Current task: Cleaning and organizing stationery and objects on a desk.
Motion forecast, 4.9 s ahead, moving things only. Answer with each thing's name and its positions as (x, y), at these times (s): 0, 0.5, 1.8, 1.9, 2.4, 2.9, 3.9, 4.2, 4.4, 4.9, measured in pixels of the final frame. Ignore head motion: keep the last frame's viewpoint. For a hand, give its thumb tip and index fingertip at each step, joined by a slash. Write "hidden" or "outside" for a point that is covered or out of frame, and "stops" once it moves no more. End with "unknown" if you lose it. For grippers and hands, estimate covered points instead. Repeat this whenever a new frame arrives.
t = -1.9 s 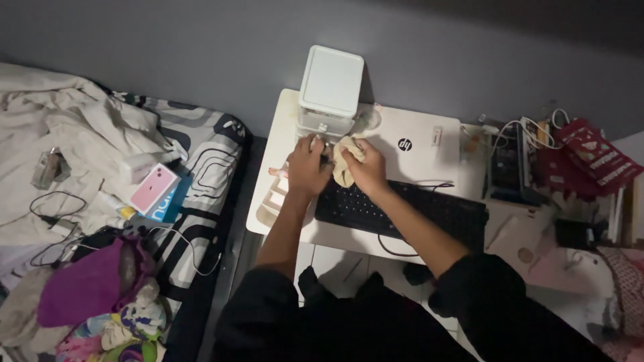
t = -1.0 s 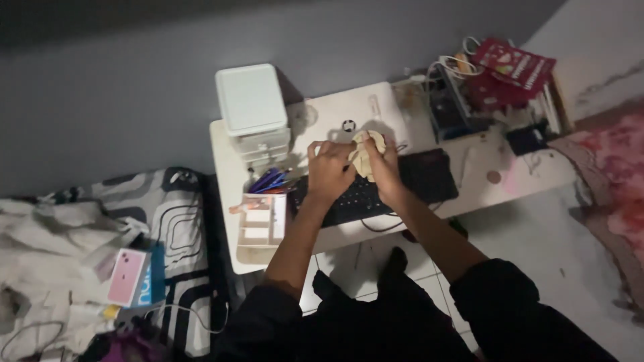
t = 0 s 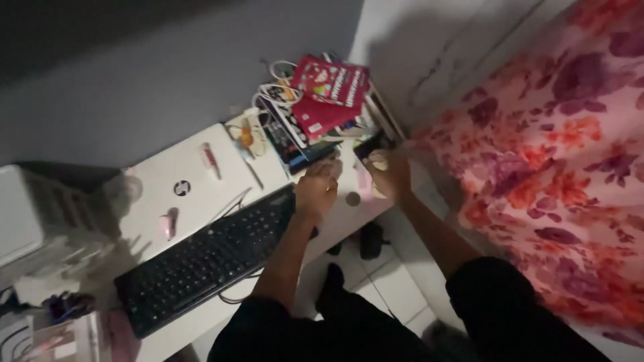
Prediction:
beige cleaning cloth: (378, 163) (394, 169) (277, 216) (257, 227) (97, 291) (62, 308) (49, 325) (71, 335) (83, 349) (111, 360)
white compartment desk organizer: (65, 344) (65, 344) (65, 344) (65, 344) (65, 344) (65, 344) outside outside outside outside
left hand: (333, 182)/(337, 168) (344, 167)/(342, 160) (258, 206)/(254, 197) (218, 220)/(214, 211) (6, 338)/outside outside outside outside outside outside
right hand: (365, 163)/(371, 160) (383, 175)/(384, 167) (262, 204)/(267, 210) (242, 217)/(243, 216) (68, 282)/(81, 273) (33, 299)/(49, 287) (24, 317)/(34, 299) (47, 329)/(51, 312) (57, 346)/(65, 326) outside/(84, 340)

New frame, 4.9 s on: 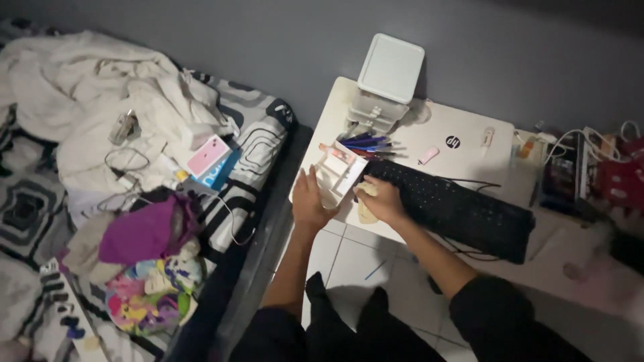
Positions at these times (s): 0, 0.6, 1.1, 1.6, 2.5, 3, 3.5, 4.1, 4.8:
beige cleaning cloth: (366, 203) (345, 196) (355, 195) (389, 188) (440, 201) (385, 203) (351, 195) (365, 202) (487, 237)
white compartment desk organizer: (335, 174) (322, 170) (323, 174) (323, 165) (347, 172) (328, 168) (329, 172) (335, 175) (335, 175)
left hand: (336, 210)/(311, 167) (333, 206)/(299, 169) (333, 205)/(299, 167) (361, 194)/(352, 167) (413, 201)/(406, 185) (350, 199)/(333, 169) (339, 200)/(315, 168) (355, 201)/(322, 165) (459, 235)/(461, 212)
right hand: (356, 189)/(364, 176) (337, 183)/(345, 174) (347, 181)/(357, 171) (383, 188)/(395, 173) (428, 190)/(437, 190) (378, 202)/(379, 181) (344, 193)/(346, 172) (359, 201)/(366, 179) (489, 230)/(492, 221)

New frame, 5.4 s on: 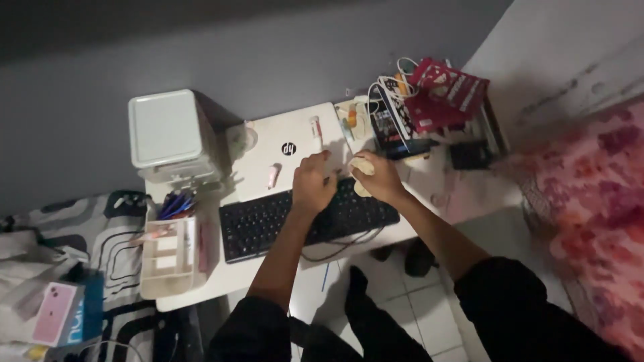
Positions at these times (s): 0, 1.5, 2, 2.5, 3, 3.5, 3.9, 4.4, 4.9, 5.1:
beige cleaning cloth: (361, 174) (346, 121) (290, 128) (283, 128) (269, 125) (269, 140) (274, 127) (234, 157) (206, 186) (216, 177)
white spray bottle with red label: (317, 131) (317, 131) (313, 120) (304, 130) (282, 139) (254, 149) (258, 154) (239, 169) (213, 185) (213, 181)
left hand: (335, 173)/(329, 152) (350, 116)/(340, 116) (290, 133)/(280, 122) (296, 143)/(274, 126) (260, 144)/(257, 137) (236, 164)/(239, 159) (239, 166)/(242, 163) (224, 172)/(230, 165) (216, 194)/(213, 182) (198, 193)/(200, 182)
right hand: (351, 170)/(356, 157) (360, 131)/(360, 118) (317, 131)/(318, 120) (313, 137)/(318, 136) (295, 136)/(293, 131) (272, 144)/(268, 119) (286, 132)/(281, 112) (258, 158)/(233, 142) (222, 187)/(202, 173) (228, 177)/(215, 163)

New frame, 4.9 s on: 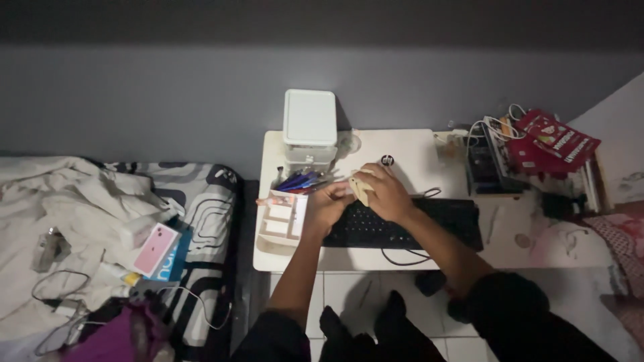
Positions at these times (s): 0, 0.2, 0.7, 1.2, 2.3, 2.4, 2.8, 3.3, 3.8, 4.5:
beige cleaning cloth: (360, 186) (366, 181) (358, 168) (331, 197) (278, 233) (278, 233) (283, 223) (350, 184) (479, 188) (508, 166)
white spray bottle with red label: (347, 187) (344, 184) (340, 176) (341, 196) (266, 252) (264, 250) (261, 247) (269, 247) (277, 248) (277, 248)
left hand: (355, 195)/(354, 184) (336, 191)/(337, 182) (330, 179)/(334, 178) (343, 208)/(347, 211) (271, 252)/(259, 247) (267, 250)/(253, 243) (265, 247)/(254, 238) (308, 203)/(306, 186) (438, 186)/(438, 170) (474, 173)/(480, 150)
right hand: (371, 191)/(358, 175) (375, 183)/(366, 169) (372, 184)/(354, 171) (344, 191)/(339, 182) (276, 243)/(281, 230) (275, 242)/(281, 230) (284, 232)/(288, 217) (351, 182)/(354, 171) (481, 184)/(479, 174) (508, 169)/(509, 158)

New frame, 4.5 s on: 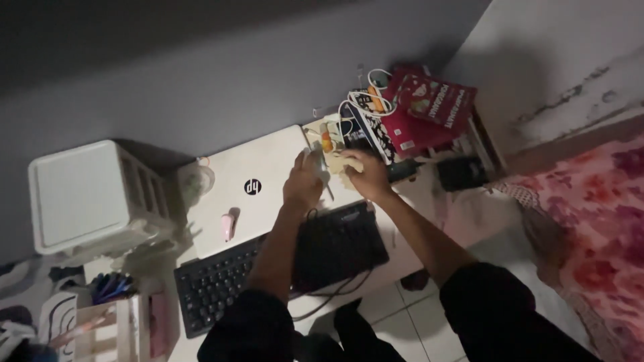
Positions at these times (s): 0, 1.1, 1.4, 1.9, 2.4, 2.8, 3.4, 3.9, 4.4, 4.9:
beige cleaning cloth: (343, 165) (300, 224) (271, 255) (181, 270) outside outside (88, 348) (84, 335) (59, 350) outside
small pale blue bottle: (316, 155) (279, 246) (250, 281) (110, 334) outside outside hidden hidden hidden hidden
peach cosmetic tube: (86, 324) (86, 324) (86, 324) (86, 324) (86, 324) (86, 324) (86, 324) (62, 332) (38, 348) outside
left hand: (317, 179)/(315, 149) (302, 267)/(282, 225) (258, 311)/(238, 262) (70, 337)/(103, 306) outside outside outside (28, 358)/(4, 353) outside outside
right hand: (346, 167)/(343, 153) (293, 214)/(289, 211) (266, 236)/(245, 244) (168, 250)/(168, 257) outside/(62, 349) outside (75, 354)/(84, 333) (72, 338)/(77, 316) (50, 352)/(49, 333) outside/(65, 357)

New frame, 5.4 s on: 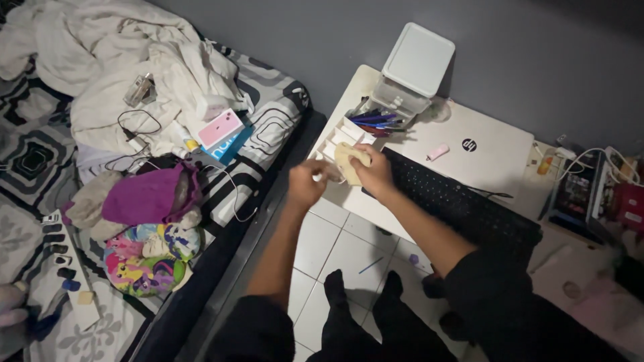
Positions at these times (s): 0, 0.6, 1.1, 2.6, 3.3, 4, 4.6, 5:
beige cleaning cloth: (350, 163) (350, 172) (348, 170) (350, 176) (509, 169) (623, 203) (612, 190) (592, 172)
small orange bottle: (544, 164) (544, 164) (544, 164) (544, 164) (544, 164) (559, 170) (538, 176) (501, 189)
left hand: (326, 170)/(324, 162) (337, 174)/(337, 171) (327, 171)/(329, 167) (326, 177)/(330, 176) (460, 141)/(457, 140) (586, 177)/(585, 172) (578, 181)/(575, 170) (545, 186)/(545, 192)
right hand: (351, 159)/(355, 149) (350, 169)/(351, 158) (348, 165)/(346, 154) (351, 172)/(347, 162) (524, 163)/(524, 155) (616, 205)/(634, 193) (611, 197)/(627, 182) (586, 193)/(591, 162)

